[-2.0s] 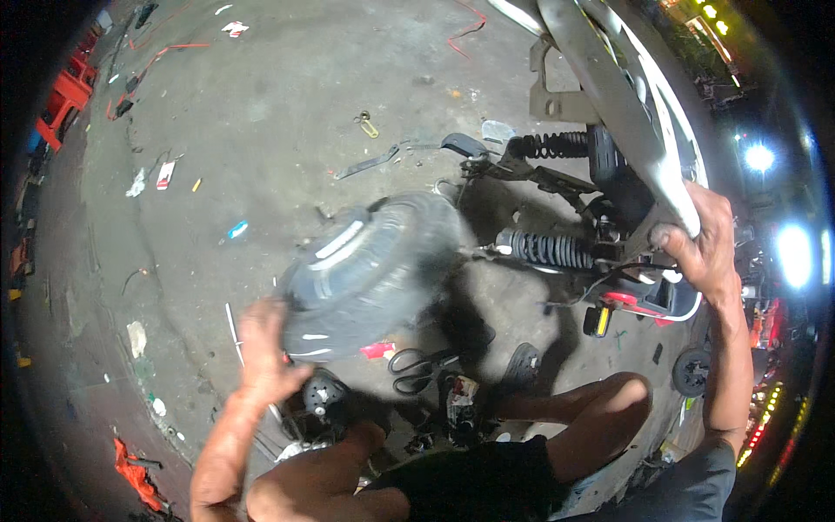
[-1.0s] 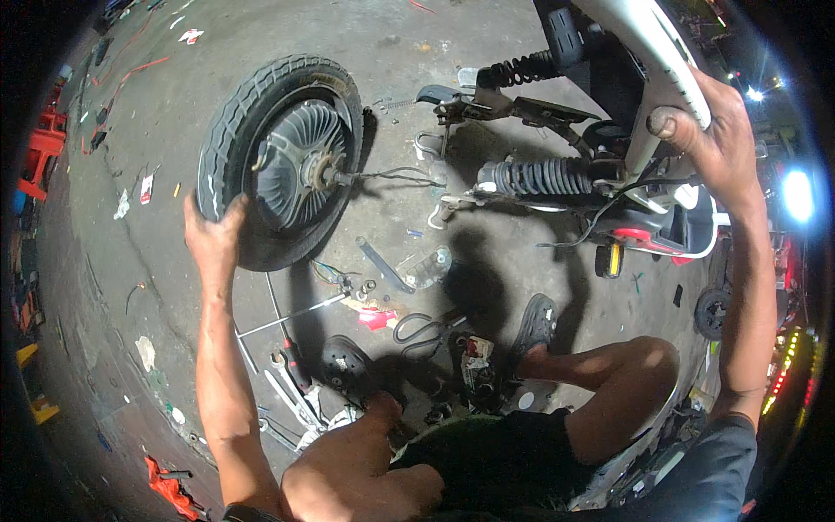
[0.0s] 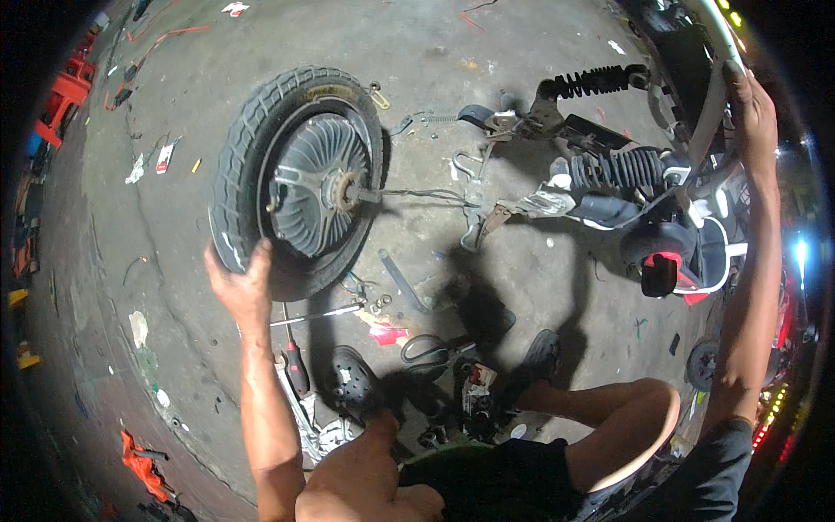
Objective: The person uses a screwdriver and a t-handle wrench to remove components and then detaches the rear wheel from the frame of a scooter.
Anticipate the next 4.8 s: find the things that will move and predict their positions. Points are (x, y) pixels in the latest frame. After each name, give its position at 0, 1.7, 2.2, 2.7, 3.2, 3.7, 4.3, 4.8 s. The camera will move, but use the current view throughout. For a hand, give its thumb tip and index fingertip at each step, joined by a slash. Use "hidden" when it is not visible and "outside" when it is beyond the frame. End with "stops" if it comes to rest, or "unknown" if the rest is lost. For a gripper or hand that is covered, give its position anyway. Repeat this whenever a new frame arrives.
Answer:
scooter wheel with hub motor: (300, 184) (288, 153) stops
white and red electric scooter: (652, 176) hidden hidden (663, 188) (666, 181) (675, 183) (702, 196) (701, 198)
black motor cable: (424, 196) (436, 191) (465, 163) (465, 163) (405, 145) (398, 178) (397, 247) (327, 209)
left hand: (264, 237)/(219, 229) (416, 246)/(418, 229) (450, 262)/(443, 258) (508, 281)/(506, 272) (437, 171)/(444, 148) (411, 196)/(397, 193) (381, 298)/(374, 281) (223, 170)/(243, 186)

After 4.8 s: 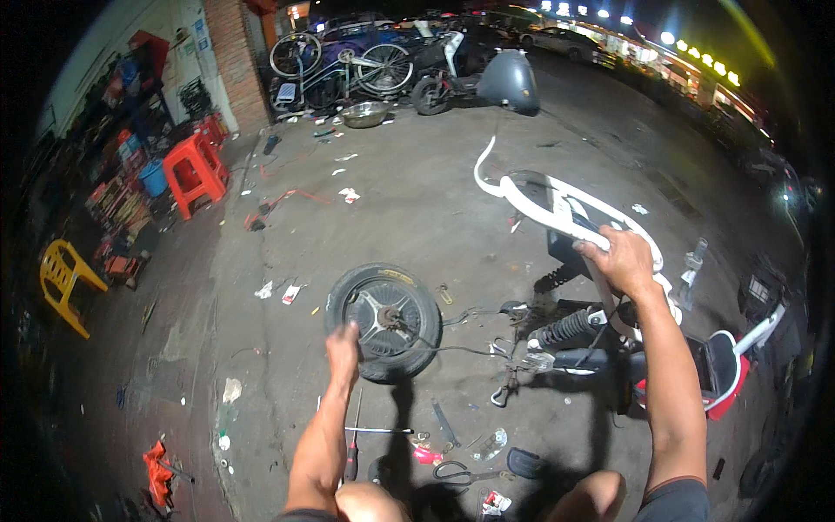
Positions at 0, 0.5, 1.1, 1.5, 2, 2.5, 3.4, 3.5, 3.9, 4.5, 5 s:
white and red electric scooter: (613, 320) (612, 329) (611, 335) (613, 340) (667, 344) (685, 355) (697, 365) (685, 361) (681, 369) (682, 364) (682, 362)
black motor cable: (404, 350) (467, 396) (454, 328) (478, 349) (350, 358) (420, 396) stops
black pedal with yellow reflector: (624, 400) (624, 400) (624, 400) (624, 400) (624, 400) (624, 400) (624, 400) (624, 400) (609, 411) (608, 412) (619, 418)
left hand: (356, 316)/(362, 328) (470, 407)/(460, 414) (432, 324)/(428, 330) (479, 326)/(482, 323) (280, 336)/(286, 345) (330, 361)/(331, 364) (499, 288)/(519, 225) (498, 287)/(515, 225) (505, 286)/(520, 223) (526, 299)/(535, 235) (534, 308)/(542, 258)
right hand: (579, 246)/(602, 243) (572, 245)/(594, 230) (573, 242)/(591, 222) (574, 246)/(593, 228) (552, 269)/(582, 256) (541, 298)/(573, 288) (616, 375)/(629, 349) (622, 397)/(632, 382) (608, 443)/(616, 435) (609, 446)/(616, 433) (620, 395)/(625, 382)

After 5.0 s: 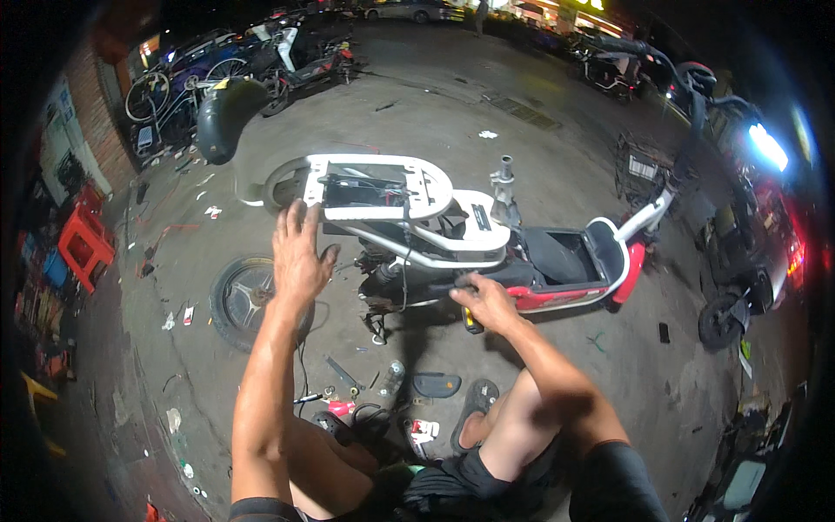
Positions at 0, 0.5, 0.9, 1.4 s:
left hand: (329, 248)/(314, 208) (380, 270)/(382, 262) (399, 253)/(393, 253) (354, 160)/(355, 158)
right hand: (454, 297)/(463, 285) (425, 239)/(427, 231) (438, 229)/(434, 222) (438, 202)/(432, 199)

